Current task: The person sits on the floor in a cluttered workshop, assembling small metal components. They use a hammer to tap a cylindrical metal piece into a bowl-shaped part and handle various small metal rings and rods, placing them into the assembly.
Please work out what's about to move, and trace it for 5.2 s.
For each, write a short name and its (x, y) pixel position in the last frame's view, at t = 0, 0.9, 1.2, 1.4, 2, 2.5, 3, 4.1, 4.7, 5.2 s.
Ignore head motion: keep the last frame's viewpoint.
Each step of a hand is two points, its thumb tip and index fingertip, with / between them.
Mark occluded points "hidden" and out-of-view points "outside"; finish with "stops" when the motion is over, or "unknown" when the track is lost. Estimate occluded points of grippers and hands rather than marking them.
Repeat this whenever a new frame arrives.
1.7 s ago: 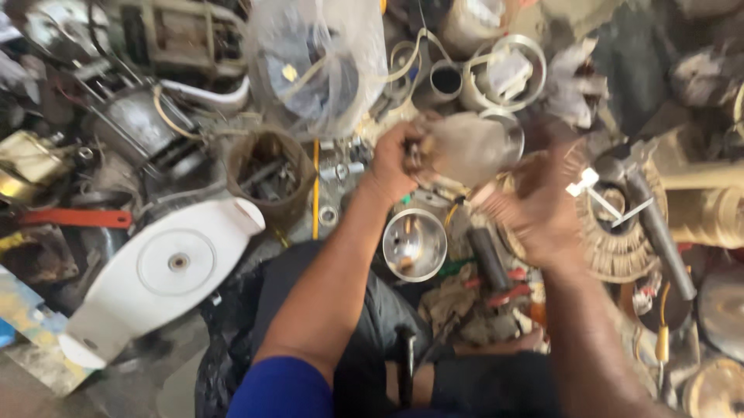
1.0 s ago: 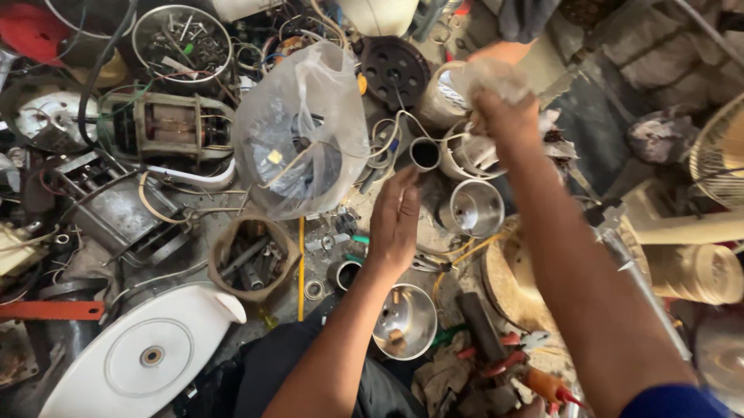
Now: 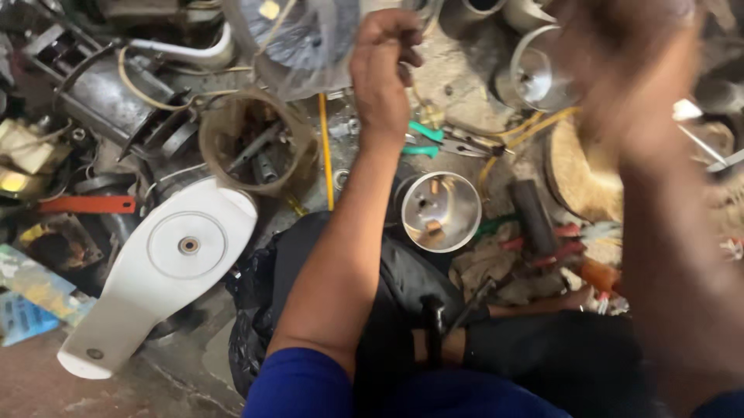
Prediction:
steel mixer jar with cream base: (441, 211) (441, 211) (441, 211) (441, 211) (438, 219) (431, 202) (442, 202) (388, 182) (382, 175) (379, 170)
small copper bushing: (432, 229) hidden hidden hidden hidden hidden hidden (544, 177) hidden hidden
left hand: (391, 36)/(413, 23) (366, 289)/(383, 280) (358, 286)/(375, 277) (356, 287)/(373, 277) (396, 264)/(395, 249) (415, 232)/(410, 215) (431, 243)/(417, 221) (355, 229)/(345, 191) (330, 235)/(323, 198) (377, 250)/(320, 194)
right hand: (574, 34)/(581, 14) (442, 244)/(432, 222) (433, 234)/(429, 221) (430, 235)/(417, 218) (431, 232)/(423, 223) (437, 237)/(420, 212) (533, 254)/(528, 234) (606, 190)/(581, 205) (414, 231)/(414, 203) (374, 200)/(365, 194)

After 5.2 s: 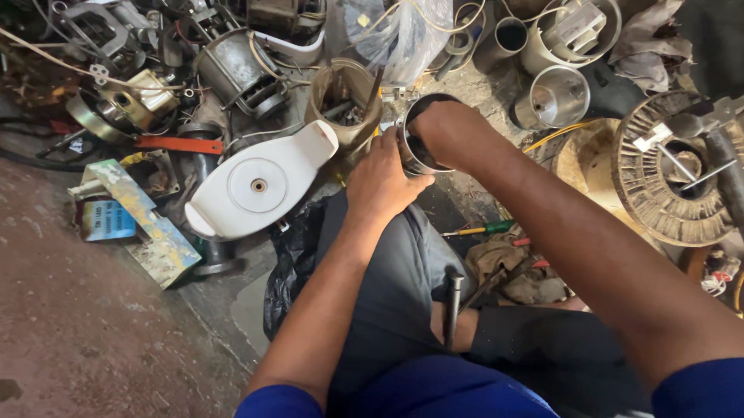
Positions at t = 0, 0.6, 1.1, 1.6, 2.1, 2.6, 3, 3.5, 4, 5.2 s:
steel punch rod: (452, 311) (452, 311) (452, 311) (462, 282) (433, 118) (510, 182) (505, 281) (503, 279) (518, 277) (494, 248)
left hand: (428, 179)/(393, 129) (424, 169)/(399, 135) (462, 260)/(448, 253) (494, 277)/(481, 267) (472, 138)/(459, 120) (552, 189)/(547, 169) (445, 140)/(445, 140) (442, 149)/(445, 144) (458, 138)/(463, 129) (525, 269)/(514, 239)

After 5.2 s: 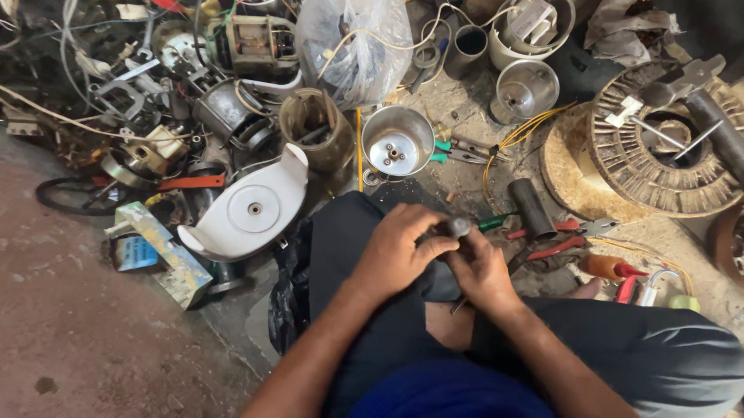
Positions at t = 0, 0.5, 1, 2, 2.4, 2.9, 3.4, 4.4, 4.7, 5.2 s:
steel punch rod: (462, 238) (487, 237) (482, 234) (369, 198) (373, 192) (367, 214) (379, 235) (382, 201) (325, 146) (276, 138)
right hand: (445, 249)/(447, 226) (460, 253)/(466, 241) (462, 253)/(472, 244) (542, 110)/(542, 86) (521, 128)/(525, 106) (510, 224)/(509, 209) (502, 313)/(497, 284) (525, 365)/(520, 345) (539, 281)/(539, 273) (496, 275)/(507, 271)

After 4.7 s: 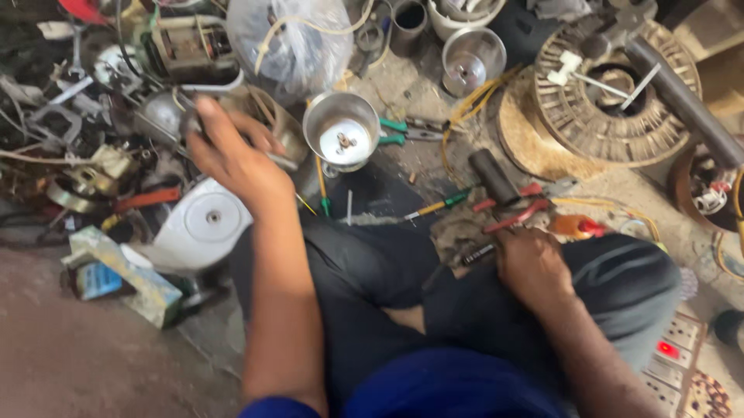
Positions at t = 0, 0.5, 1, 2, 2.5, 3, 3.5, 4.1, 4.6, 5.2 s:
steel punch rod: (238, 142) (187, 141) (223, 126) (317, 111) (327, 122) (323, 114) (327, 122) (327, 119) (318, 119) (327, 116)
short heavy metal cylinder: (494, 178) (494, 178) (494, 178) (494, 178) (494, 178) (494, 178) (490, 175) (388, 74) (349, 104) (485, 25)
left hand: (196, 99)/(227, 117) (139, 123)/(184, 131) (185, 97)/(222, 119) (334, 116)/(318, 98) (340, 129)/(324, 109) (334, 124)/(321, 100) (338, 133)/(324, 111) (334, 132)/(324, 102) stops
right hand: (498, 249)/(498, 240) (461, 248)/(472, 243) (468, 244)/(474, 239) (490, 220)/(497, 210) (480, 218)/(489, 205) (495, 202)/(509, 179) (470, 192)/(500, 176) (362, 136)/(381, 69) (343, 133)/(340, 58) (381, 83)/(434, 9)

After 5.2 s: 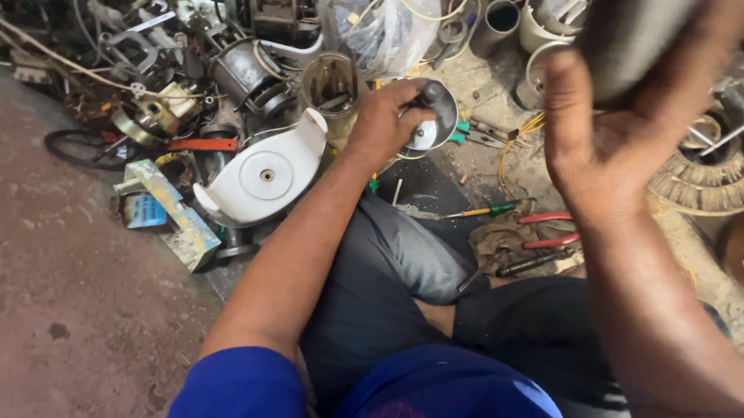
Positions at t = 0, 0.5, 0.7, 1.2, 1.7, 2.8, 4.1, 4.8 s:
steel punch rod: (427, 100) (426, 101) (425, 101) (426, 102) (424, 103) (410, 80) (424, 101) (423, 103)
short heavy metal cylinder: (634, 41) (515, 62) (539, 31) (692, 25) (457, 91) (488, 142) (526, 62) (488, 89)
left hand: (430, 116)/(430, 88) (427, 117)/(429, 91) (427, 118)/(428, 88) (429, 118)/(429, 89) (429, 121)/(429, 95) (425, 88)/(413, 64) (430, 115)/(428, 88) (428, 117)/(425, 87)
right hand: (543, 78)/(640, 14) (486, 126)/(528, 66) (505, 99)/(548, 39) (527, 67)/(594, 17) (478, 112)/(514, 69) (465, 154)/(462, 151) (493, 107)/(540, 77) (480, 129)/(515, 91)

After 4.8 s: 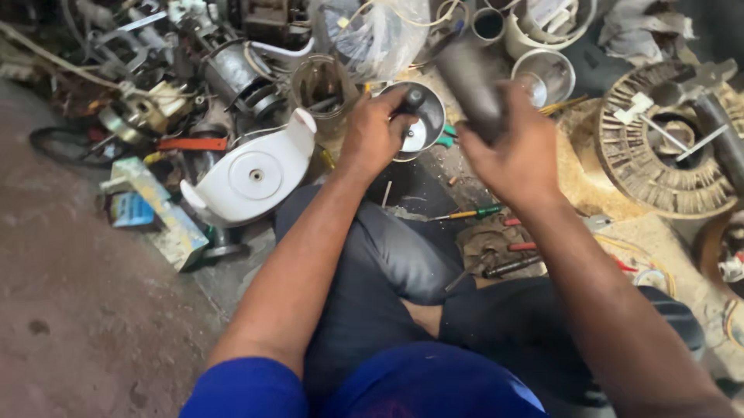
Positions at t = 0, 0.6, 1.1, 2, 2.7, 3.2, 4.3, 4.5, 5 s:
steel mixer jar with cream base: (414, 118) (414, 118) (416, 124) (575, 256) (549, 284) (472, 180) (436, 167) stops
steel punch rod: (410, 106) (467, 324) (442, 318) stops
short heavy metal cylinder: (472, 91) (536, 199) (541, 191) (554, 190) stops
small round yellowish coupler: hidden hidden hidden hidden hidden hidden (467, 81) (561, 123) (690, 218)
left hand: (415, 119)/(412, 89) (489, 332)/(488, 315) (414, 133)/(383, 108) (603, 303)/(620, 285) (510, 293)/(526, 270) (444, 82)/(442, 72) outside/(416, 4) (465, 27)/(463, 40) (524, 252)/(550, 223)
right hand: (464, 130)/(497, 93) (526, 214)/(559, 214) (542, 216)/(570, 188) (573, 245)/(533, 250) (557, 260)/(536, 242) (484, 204)/(486, 190) (466, 81)/(469, 70) (571, 124)/(567, 112) (720, 224)/(699, 212)

